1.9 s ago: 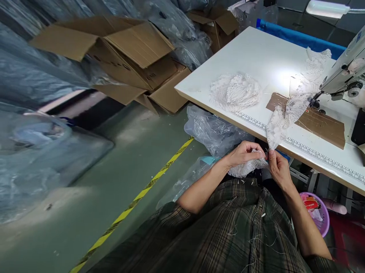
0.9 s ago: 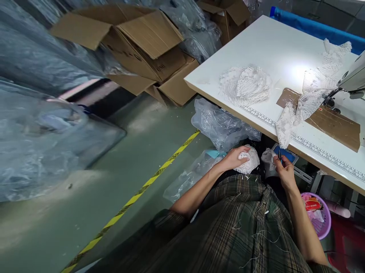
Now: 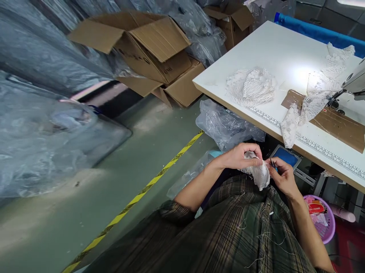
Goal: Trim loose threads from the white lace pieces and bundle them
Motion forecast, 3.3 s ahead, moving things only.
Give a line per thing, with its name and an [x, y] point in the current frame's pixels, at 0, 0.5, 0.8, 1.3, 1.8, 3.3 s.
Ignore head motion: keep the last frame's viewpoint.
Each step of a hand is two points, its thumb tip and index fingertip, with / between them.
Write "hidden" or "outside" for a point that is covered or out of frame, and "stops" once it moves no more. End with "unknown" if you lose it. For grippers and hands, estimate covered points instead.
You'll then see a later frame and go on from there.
blue and black thread snips: [274, 165] [278, 162] [278, 161] [279, 161] [284, 160] [284, 163]
bundle of white lace pieces: [258, 171] [258, 164] [257, 164] [258, 165] [261, 164] [258, 164]
left hand: [265, 164]/[259, 163] [264, 158]/[257, 155] [264, 163]/[262, 151] [264, 158]/[260, 155] [266, 158]/[262, 151] [267, 158]/[264, 153]
right hand: [266, 164]/[262, 167] [268, 160]/[266, 156] [270, 159]/[265, 154] [271, 159]/[264, 155] [276, 158]/[269, 155] [272, 159]/[272, 159]

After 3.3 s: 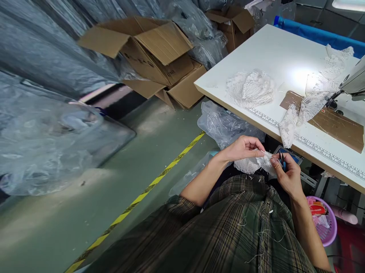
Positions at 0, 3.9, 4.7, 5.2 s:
blue and black thread snips: [283, 162] hidden [278, 176] [283, 197]
bundle of white lace pieces: [257, 164] [249, 86] [258, 85] [258, 85]
bundle of white lace pieces: hidden hidden [271, 156] [263, 183]
chain of stitched white lace pieces: [310, 104] [310, 104] [303, 111] [301, 112]
left hand: [266, 157]/[263, 153] [271, 120]/[283, 99] [252, 147]/[256, 141] [272, 177]/[265, 173]

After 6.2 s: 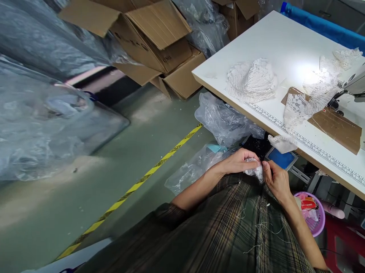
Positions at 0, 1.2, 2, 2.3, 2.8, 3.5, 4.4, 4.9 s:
blue and black thread snips: hidden [275, 184] [272, 156] [269, 163] [270, 166] [269, 158] [265, 163] [285, 161]
bundle of white lace pieces: [254, 169] [261, 170] [256, 169] [253, 169] [252, 166] [259, 166] [248, 164] [251, 161]
left hand: [263, 166]/[259, 168] [269, 158]/[269, 160] [268, 163]/[267, 163] [268, 163]/[264, 165] [264, 155]/[263, 158] [266, 163]/[262, 162] [257, 153]/[256, 152] [282, 136]/[286, 127]
right hand: [263, 163]/[263, 173] [262, 175]/[258, 180] [275, 152]/[268, 161] [271, 159]/[266, 170] [259, 164]/[261, 166] [262, 158]/[259, 162] [256, 159]/[252, 160] [281, 152]/[273, 151]

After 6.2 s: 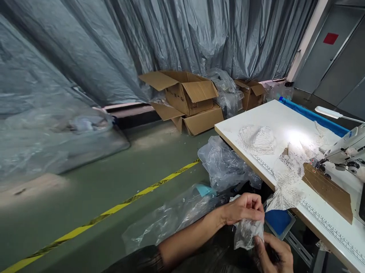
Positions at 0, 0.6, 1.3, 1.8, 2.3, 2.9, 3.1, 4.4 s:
blue and black thread snips: [273, 207] [266, 212] [265, 209] [281, 226] [267, 243] [268, 226] [267, 222] [266, 215]
bundle of white lace pieces: [246, 230] [248, 218] [249, 220] [245, 221] [245, 226] [245, 227] [249, 229] [250, 224]
left hand: [264, 220]/[255, 213] [260, 211]/[260, 212] [262, 213]/[256, 217] [271, 209]/[267, 212] [259, 218]/[261, 216] [263, 224]/[261, 224] [264, 221]/[261, 223] [255, 227]/[250, 225]
right hand: [255, 237]/[251, 235] [270, 209]/[260, 221] [263, 210]/[261, 227] [270, 216]/[269, 222] [257, 238]/[251, 242] [272, 223]/[264, 237] [269, 217]/[263, 230] [260, 211]/[258, 217]

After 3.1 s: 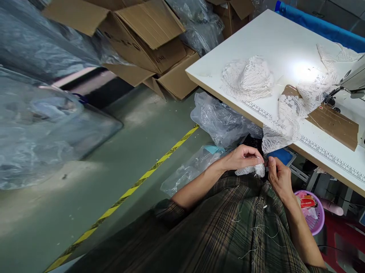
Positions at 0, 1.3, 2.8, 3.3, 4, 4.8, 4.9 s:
blue and black thread snips: [267, 162] [267, 157] [297, 165] [279, 163] [276, 171] [270, 157] [272, 159]
bundle of white lace pieces: [251, 170] [252, 166] [243, 160] [256, 171] [252, 166] stops
chain of stitched white lace pieces: [293, 112] [293, 112] [301, 105] [298, 107] stops
left hand: [264, 163]/[262, 164] [256, 168]/[253, 167] [278, 145]/[269, 143] [258, 169]/[249, 164] [267, 156]/[263, 156] [265, 159]/[261, 161] [265, 161]/[260, 163]
right hand: [268, 158]/[264, 169] [260, 155]/[259, 160] [293, 155]/[287, 158] [273, 161]/[264, 163] [266, 165]/[265, 171] [269, 156]/[262, 157] [264, 158]/[260, 156]

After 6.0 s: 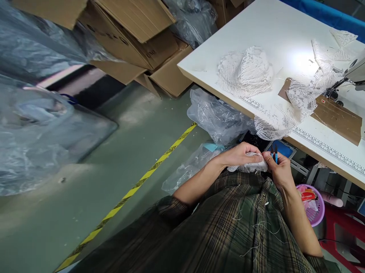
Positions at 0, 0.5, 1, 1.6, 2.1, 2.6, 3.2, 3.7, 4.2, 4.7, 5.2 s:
blue and black thread snips: [274, 155] [280, 160] [266, 157] [281, 145] [269, 200] [281, 167] [272, 161] [268, 159] [275, 164] [268, 154] [258, 160]
chain of stitched white lace pieces: [299, 102] [299, 102] [299, 102] [298, 102] [302, 110] [300, 104] stops
left hand: [266, 162]/[261, 163] [265, 157]/[261, 159] [265, 156]/[261, 159] [262, 152]/[258, 155] [279, 159]/[277, 164] [274, 166]/[271, 164] [271, 158]/[268, 161] [269, 163]/[262, 166] [260, 162]/[260, 149] [257, 164]/[265, 149] [244, 169]/[256, 151]
right hand: [263, 152]/[262, 158] [283, 154]/[269, 160] [266, 155]/[264, 166] [274, 139]/[269, 143] [265, 185]/[264, 194] [285, 167]/[273, 169] [275, 158]/[267, 163] [269, 159]/[265, 166] [266, 163]/[266, 167] [261, 149]/[258, 150] [249, 161]/[245, 160]

